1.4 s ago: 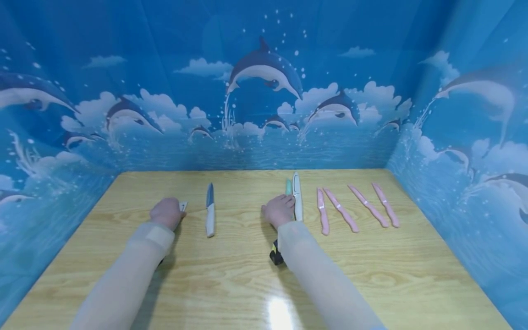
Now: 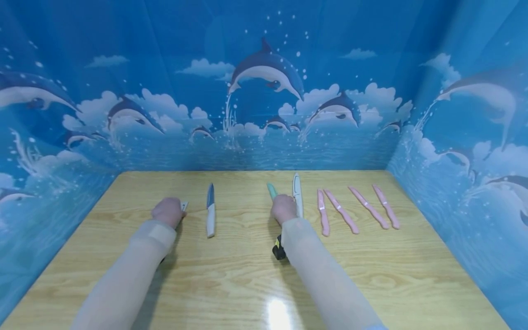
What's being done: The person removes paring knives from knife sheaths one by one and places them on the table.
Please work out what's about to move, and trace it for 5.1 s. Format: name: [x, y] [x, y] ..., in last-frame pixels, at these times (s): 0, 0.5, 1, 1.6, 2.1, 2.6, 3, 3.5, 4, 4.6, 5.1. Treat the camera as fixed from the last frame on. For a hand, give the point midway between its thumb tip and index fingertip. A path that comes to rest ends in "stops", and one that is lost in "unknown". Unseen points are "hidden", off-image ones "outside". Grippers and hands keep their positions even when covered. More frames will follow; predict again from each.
green-handled paring knife: hidden hidden hidden [279, 191] [282, 195] [282, 203] [282, 213] [280, 222] [277, 228] stops
green knife sheath: [272, 191] [272, 189] [270, 186] [269, 184] [270, 188] [264, 195] [260, 204] [255, 214] [253, 224] [255, 229] [256, 231]
left hand: [178, 215] [179, 216] [179, 216] [180, 217] [180, 197] [202, 190] [223, 197] [241, 207] [252, 215] [257, 226] [260, 230]
right hand: [278, 208] [274, 207] [280, 196] [279, 195] [281, 200] [280, 203] [279, 215] [275, 226] [273, 232] stops

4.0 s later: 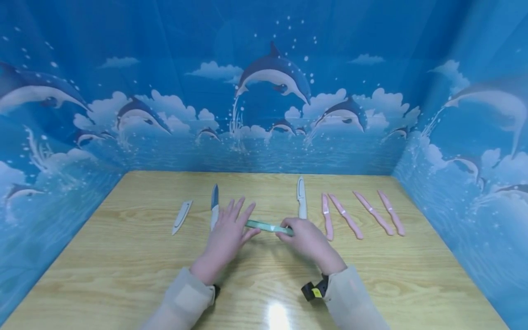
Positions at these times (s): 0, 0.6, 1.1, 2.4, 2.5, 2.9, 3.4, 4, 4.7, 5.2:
green knife sheath: [257, 225] [259, 231] [261, 233] [262, 236] [262, 236] [260, 234] stops
left hand: [256, 217] [261, 228] [264, 232] [264, 239] [264, 239] [262, 237] stops

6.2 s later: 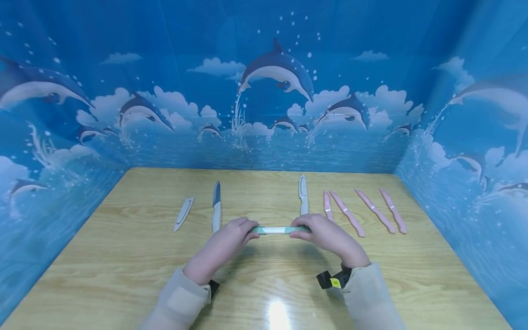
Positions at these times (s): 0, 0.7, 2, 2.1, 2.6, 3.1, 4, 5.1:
green-handled paring knife: [289, 230] [290, 229] [292, 228] [293, 227] [296, 220] [294, 215] [289, 202] [263, 199]
green knife sheath: [257, 230] [256, 230] [255, 228] [254, 227] [252, 228] [247, 225] [241, 214] [234, 208]
left hand: [258, 233] [258, 233] [256, 231] [254, 230] [253, 231] [248, 227] [240, 219] [237, 205]
right hand: [289, 236] [291, 236] [293, 233] [294, 232] [298, 225] [298, 221] [290, 207] [264, 208]

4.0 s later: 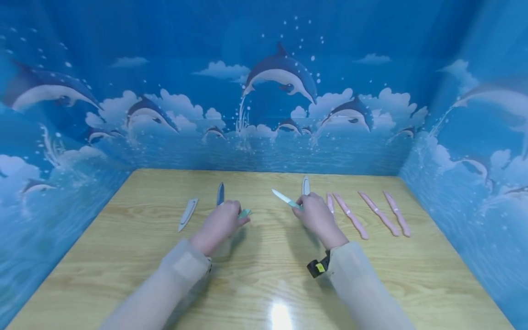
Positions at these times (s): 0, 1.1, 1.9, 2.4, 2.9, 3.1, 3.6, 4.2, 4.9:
green-handled paring knife: [292, 204] [267, 201] [260, 207] [261, 207] [260, 209] stops
left hand: [243, 220] [241, 206] [242, 209] stops
right hand: [293, 208] [267, 209] [261, 215] [262, 217] [258, 217] [257, 218] [255, 218] [263, 207] [294, 199]

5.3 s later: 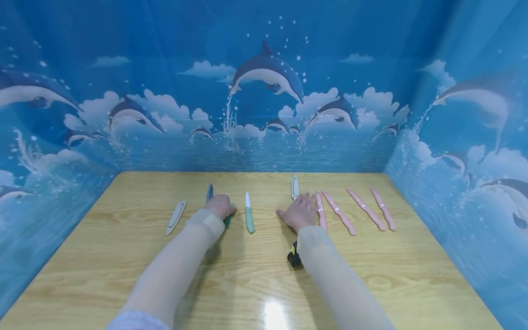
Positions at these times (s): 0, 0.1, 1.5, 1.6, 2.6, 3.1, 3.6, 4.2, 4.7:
white-handled knife with dark blade: hidden hidden hidden hidden [300, 194] [301, 198] [295, 205] [284, 218] [279, 227]
white knife sheath: [295, 187] [295, 187] [294, 187] [294, 187] [293, 184] [291, 187] [277, 195] [263, 211] [259, 225]
left hand: [230, 214] [230, 214] [231, 213] [231, 213] [230, 206] [241, 188] [242, 194] [247, 205] [253, 217]
right hand: [289, 201] [290, 202] [297, 205] [298, 203] [304, 199] [304, 201] [294, 206] [282, 220] [277, 231]

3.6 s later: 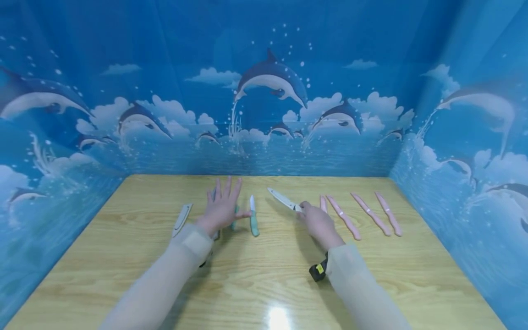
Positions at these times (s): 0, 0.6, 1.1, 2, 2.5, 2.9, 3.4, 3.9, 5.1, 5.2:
white-handled knife with dark blade: [299, 208] [288, 221] [283, 230] [280, 236] stops
white knife sheath: [281, 198] [267, 214] [263, 228] [258, 235] [261, 238] stops
left hand: [246, 197] [252, 207] [257, 219] [257, 231] [262, 238] [259, 240] stops
right hand: [298, 210] [286, 223] [281, 234] [278, 239] [280, 239] stops

